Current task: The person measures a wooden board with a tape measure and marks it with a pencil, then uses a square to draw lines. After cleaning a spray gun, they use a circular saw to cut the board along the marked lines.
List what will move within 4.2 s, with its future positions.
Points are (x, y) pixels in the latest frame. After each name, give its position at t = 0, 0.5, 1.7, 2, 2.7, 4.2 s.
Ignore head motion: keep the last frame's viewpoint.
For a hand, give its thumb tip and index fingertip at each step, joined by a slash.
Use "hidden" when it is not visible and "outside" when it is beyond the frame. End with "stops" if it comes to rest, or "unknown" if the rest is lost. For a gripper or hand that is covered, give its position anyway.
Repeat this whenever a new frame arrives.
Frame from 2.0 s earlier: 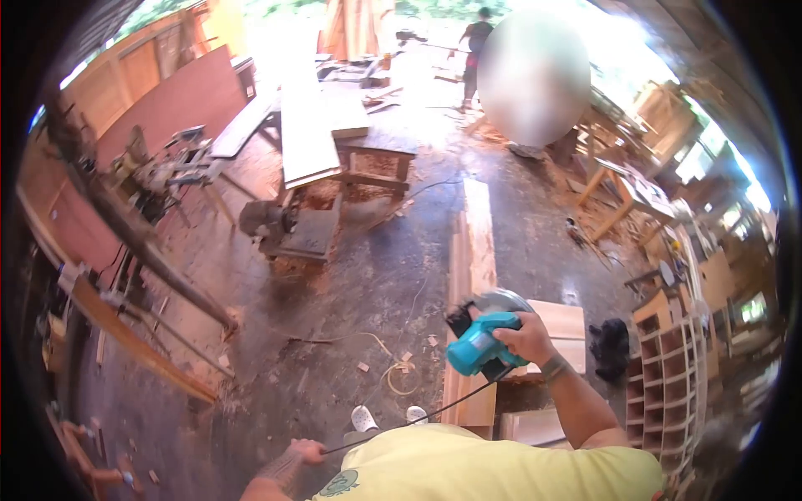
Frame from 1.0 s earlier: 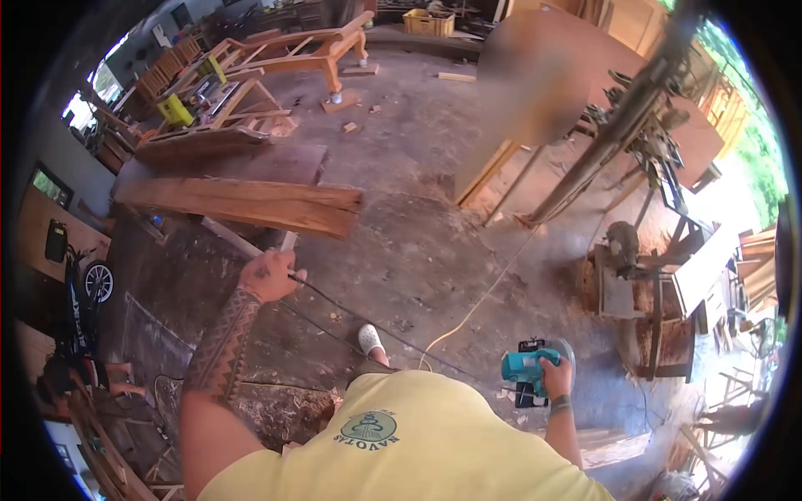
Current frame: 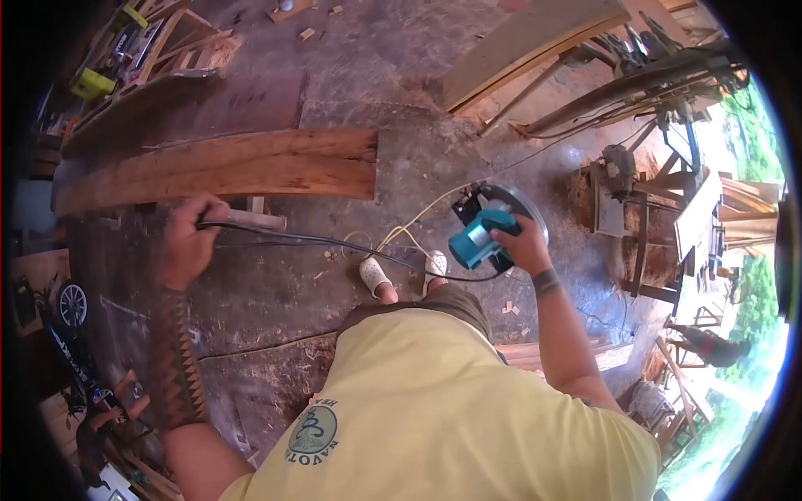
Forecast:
teal circular saw with black cord: (491, 234) (524, 271) (372, 126) (260, 88) (232, 79) (205, 103)
left hand: (222, 210)/(219, 210) (291, 237)/(283, 233) (299, 286)/(291, 286) (266, 274)/(263, 271) (249, 251)/(252, 249) (179, 119)/(166, 127)
right hand: (495, 233)/(500, 225) (531, 269)/(534, 266) (385, 134)/(385, 115) (271, 83)/(273, 67) (234, 72)/(237, 63) (200, 173)/(196, 172)

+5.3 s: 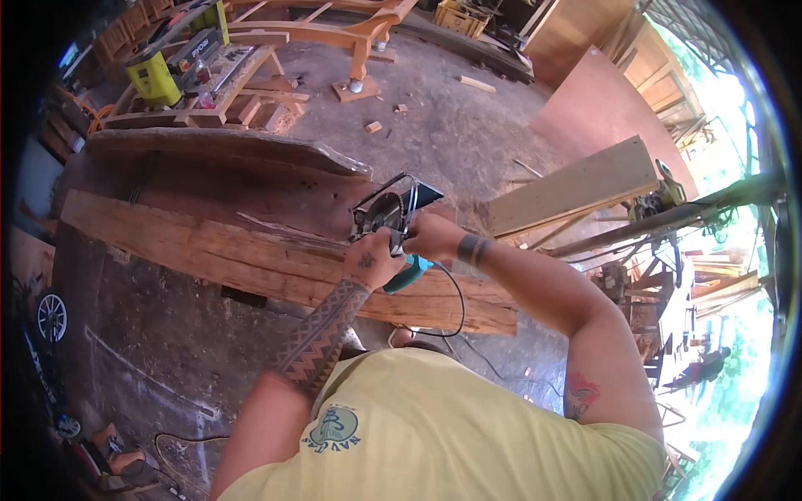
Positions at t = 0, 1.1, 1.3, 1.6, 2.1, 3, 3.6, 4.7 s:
teal circular saw with black cord: (397, 233) (395, 231) (392, 233) (396, 234) (406, 228) (416, 225) (400, 234) (394, 240)
left hand: (402, 256)/(390, 242) (401, 257)/(387, 241) (400, 256)/(386, 241) (402, 256)/(385, 245) (403, 253)/(386, 245) (404, 270)/(389, 266) (417, 276)/(412, 262) (410, 276)/(401, 263)
right hand: (408, 247)/(413, 245) (411, 245)/(405, 243) (419, 236)/(404, 219) (417, 239)/(425, 176) (426, 259)/(432, 180) (440, 212)/(440, 181) (437, 144)/(446, 163) (434, 146)/(448, 171)

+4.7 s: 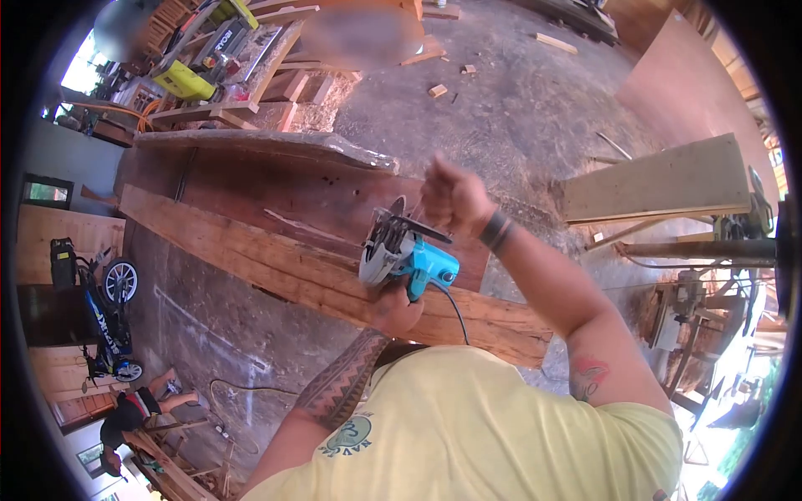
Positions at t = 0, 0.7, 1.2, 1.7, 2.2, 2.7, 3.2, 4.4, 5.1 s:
teal circular saw with black cord: (406, 253) (405, 252) (406, 255) (409, 256) (416, 254) (411, 254) (414, 252) (412, 252) (396, 270)
left hand: (417, 297)/(411, 280) (419, 298)/(413, 275) (419, 298)/(412, 276) (420, 300)/(412, 278) (432, 300)/(424, 284) (432, 305)/(420, 276) (436, 304)/(433, 281) (457, 293)/(452, 269) (382, 301)/(388, 297)
right hand: (436, 153)/(452, 188) (448, 163)/(460, 200) (434, 177)/(455, 206) (474, 159)/(483, 193) (434, 258)/(441, 240) (427, 343)/(435, 328) (413, 350)/(424, 333) (419, 266)/(427, 261) (413, 263)/(430, 262)

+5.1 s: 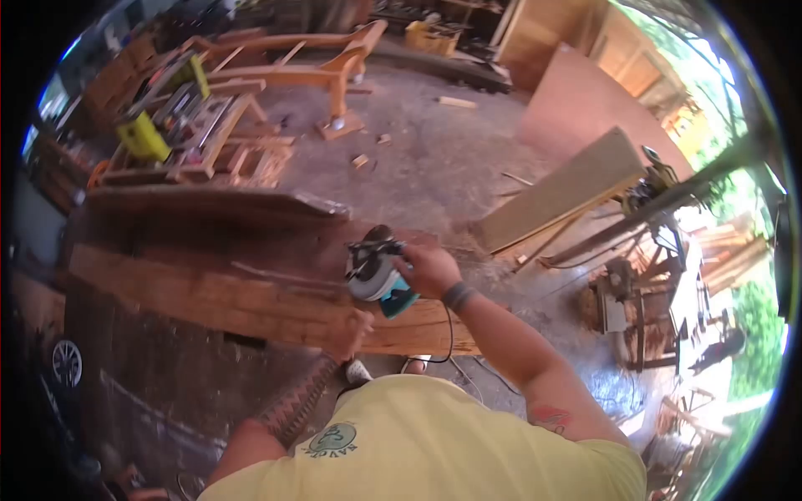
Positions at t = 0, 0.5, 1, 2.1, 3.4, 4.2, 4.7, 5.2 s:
teal circular saw with black cord: (381, 272) (384, 271) (407, 285) (428, 301) (434, 314) (478, 308) (484, 307) (487, 310)
left hand: (365, 316)/(367, 316) (340, 247)/(352, 258) (368, 246)/(365, 242) (428, 280)/(409, 239) (432, 295)/(424, 281) (477, 301)/(469, 279) (468, 317)/(480, 274) (471, 334)/(486, 285)
right hand: (395, 261)/(406, 261) (405, 261)/(419, 270) (437, 332)/(437, 330) (409, 345)/(433, 331) (453, 362)/(461, 341) (498, 308)/(508, 298) (508, 301)/(505, 295) (520, 311)/(518, 307)

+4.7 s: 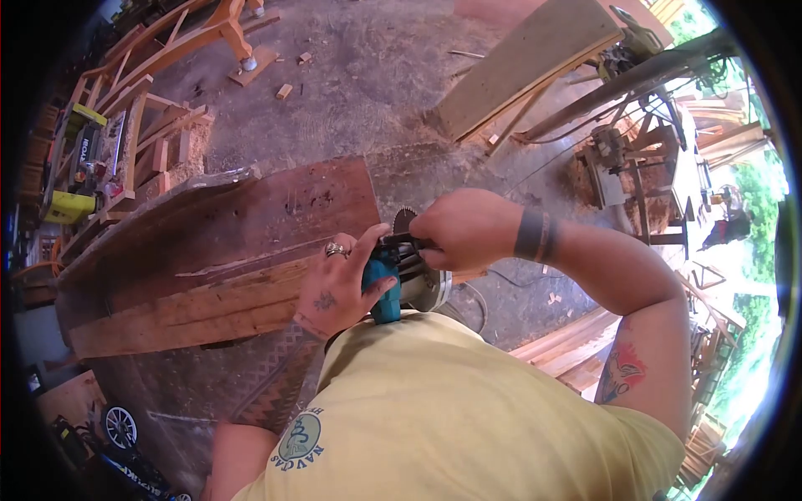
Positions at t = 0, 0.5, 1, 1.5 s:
teal circular saw with black cord: (403, 269) (411, 269) (381, 273) (368, 276)
left hand: (388, 283)/(384, 227) (399, 302)/(398, 239) (367, 311)/(368, 253) (359, 316)/(356, 265)
right hand: (435, 256)/(434, 241) (460, 260)/(458, 252) (411, 284)/(430, 264) (418, 294)/(414, 285)

